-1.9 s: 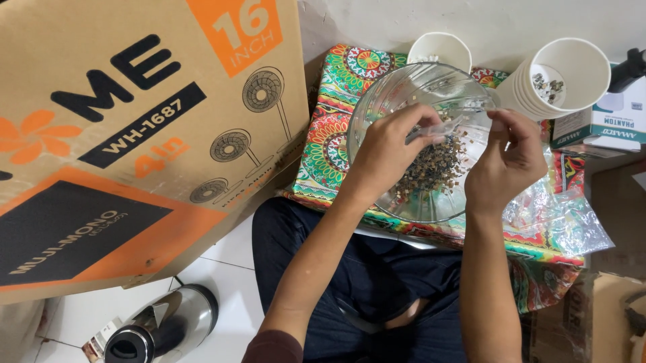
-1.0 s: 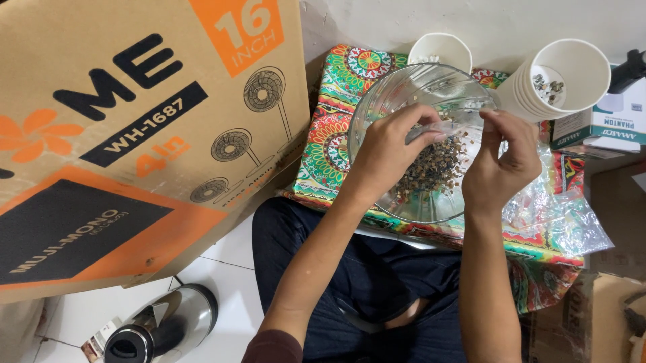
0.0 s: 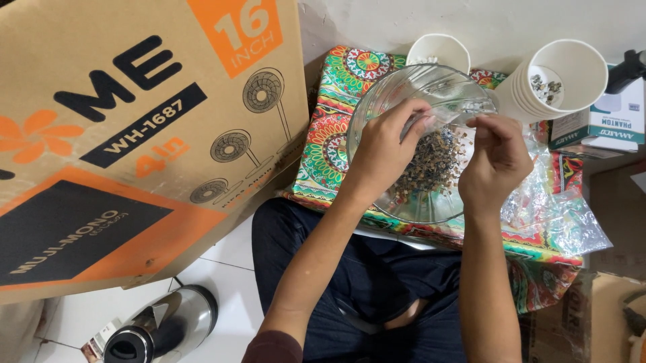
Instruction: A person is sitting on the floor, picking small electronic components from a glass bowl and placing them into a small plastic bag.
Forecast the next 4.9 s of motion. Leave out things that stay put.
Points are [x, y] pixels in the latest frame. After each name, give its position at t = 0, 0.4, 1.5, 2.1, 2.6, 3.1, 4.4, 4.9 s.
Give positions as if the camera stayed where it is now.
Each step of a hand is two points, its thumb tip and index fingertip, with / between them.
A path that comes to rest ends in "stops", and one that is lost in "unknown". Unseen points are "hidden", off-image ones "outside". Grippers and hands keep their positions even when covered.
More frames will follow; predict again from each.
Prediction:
small clear plastic zip bag: [442, 119] [442, 119] [445, 126] [446, 122] [445, 126] [441, 120] [431, 100] [428, 91]
left hand: [429, 125]/[427, 110] [430, 120]/[431, 110] [435, 125]/[440, 121] [435, 125]/[439, 117] [437, 127]/[442, 122] [431, 118]/[432, 111] [415, 100]/[417, 95] [419, 102]/[418, 84]
right hand: [480, 123]/[478, 119] [477, 119]/[467, 112] [470, 118]/[458, 121] [487, 120]/[474, 105] [471, 119]/[462, 100] [474, 124]/[456, 116] [425, 143]/[426, 131] [452, 118]/[454, 118]

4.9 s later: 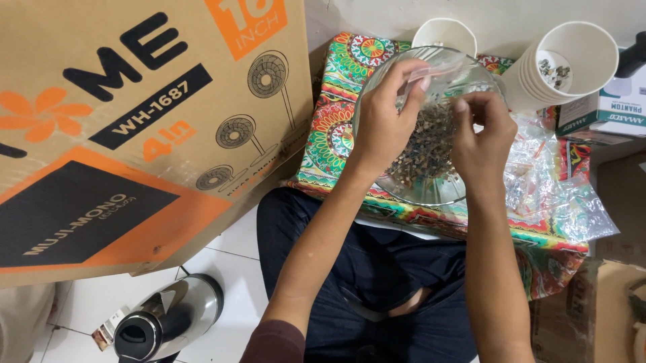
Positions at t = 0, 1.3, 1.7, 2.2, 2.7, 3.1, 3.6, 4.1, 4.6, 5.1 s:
right hand: [458, 103]/[460, 104] [450, 111]/[453, 96] [433, 127]/[434, 121] [434, 128]/[435, 123] [421, 132]/[435, 116] [432, 129]/[435, 126] [459, 106]/[467, 110] [522, 105]/[524, 110] [438, 122]/[443, 114] [499, 99]/[507, 102]

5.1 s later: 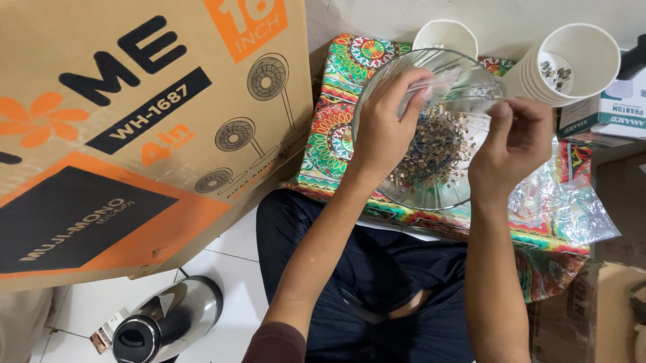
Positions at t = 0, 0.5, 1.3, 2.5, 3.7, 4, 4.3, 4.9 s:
small clear plastic zip bag: [437, 84] [460, 107] [456, 103] [436, 90] [460, 102] [462, 112] [460, 116] [444, 90]
left hand: [428, 95]/[428, 75] [441, 117]/[443, 97] [442, 112]/[454, 87] [423, 93]/[434, 77] [436, 106]/[446, 89] [441, 122]/[447, 104] [445, 128]/[448, 109] [436, 102]/[439, 83]
right hand: [499, 101]/[507, 104] [512, 101]/[512, 105] [476, 108]/[476, 87] [421, 140]/[431, 125] [519, 105]/[530, 105] [527, 105]/[534, 106] [515, 106]/[524, 108] [456, 115]/[460, 95]

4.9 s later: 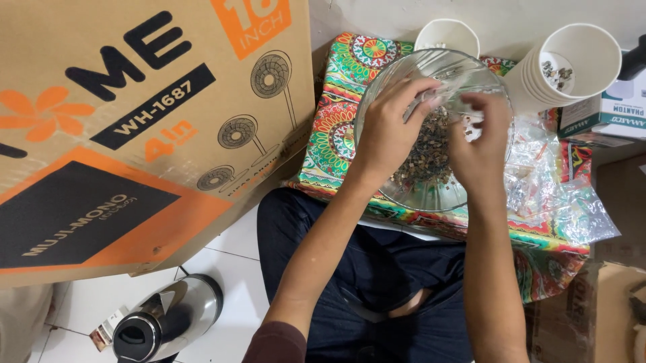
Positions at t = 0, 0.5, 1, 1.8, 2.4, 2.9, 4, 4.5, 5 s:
small clear plastic zip bag: [446, 89] [447, 85] [445, 84] [449, 81] [462, 103] [463, 103] [451, 84] [442, 73] [436, 75]
left hand: [438, 100]/[441, 81] [437, 98]/[442, 80] [433, 100]/[434, 79] [429, 102]/[429, 82] [442, 117]/[446, 96] [443, 120]/[447, 98] [439, 104]/[443, 81] [425, 86]/[437, 62] [418, 88]/[430, 65]
right hand: [458, 114]/[462, 94] [441, 121]/[446, 108] [488, 103]/[497, 99] [501, 60]/[508, 57] [531, 86]/[534, 83] [498, 95]/[505, 82] [487, 102]/[487, 77] [435, 116]/[437, 106] [446, 100]/[451, 100]

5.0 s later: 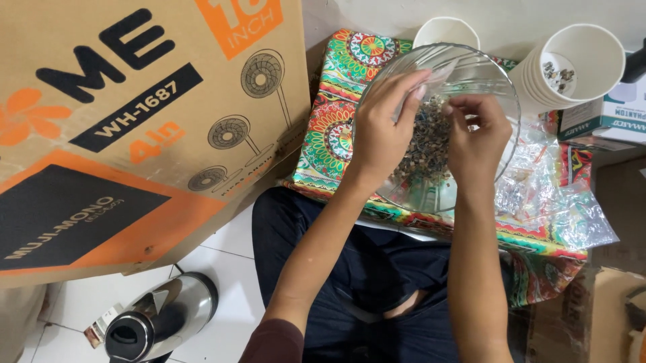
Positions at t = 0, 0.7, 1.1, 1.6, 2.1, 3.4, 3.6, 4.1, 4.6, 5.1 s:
small clear plastic zip bag: [436, 79] [447, 85] [454, 84] [439, 86] [438, 84] [440, 88] [439, 87] [444, 104] [459, 112] [450, 107]
left hand: [417, 91]/[429, 68] [433, 95]/[438, 73] [431, 94]/[434, 73] [424, 89]/[432, 72] [424, 90]/[431, 73] [426, 92]/[434, 76] [426, 96]/[428, 79] [441, 112]/[440, 94] [448, 122]/[447, 100] [441, 117]/[439, 94]
right hand: [446, 103]/[451, 102] [490, 88]/[503, 89] [498, 85]/[511, 87] [440, 114]/[443, 102] [467, 92]/[477, 80] [463, 95]/[463, 94] [480, 94]/[489, 90] [524, 98]/[526, 102] [499, 93]/[507, 99] [525, 113]/[493, 89]

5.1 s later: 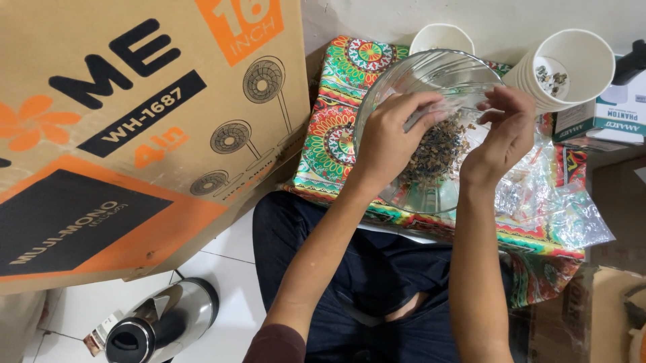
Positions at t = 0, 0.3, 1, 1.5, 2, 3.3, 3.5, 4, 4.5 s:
small clear plastic zip bag: [449, 109] [446, 102] [450, 102] [453, 104] [455, 104] [442, 97] stops
left hand: [441, 119]/[438, 96] [443, 110]/[436, 92] [444, 112]/[442, 95] [442, 111]/[443, 99] [444, 114]/[445, 99] [436, 103]/[434, 90] stops
right hand: [524, 114]/[492, 91] [479, 108]/[471, 99] [469, 99]/[466, 98] [482, 99]/[469, 101] [494, 98]/[481, 85] [457, 97]/[458, 95] [458, 98]/[461, 91] [478, 95]/[479, 89] [482, 101]/[490, 97]

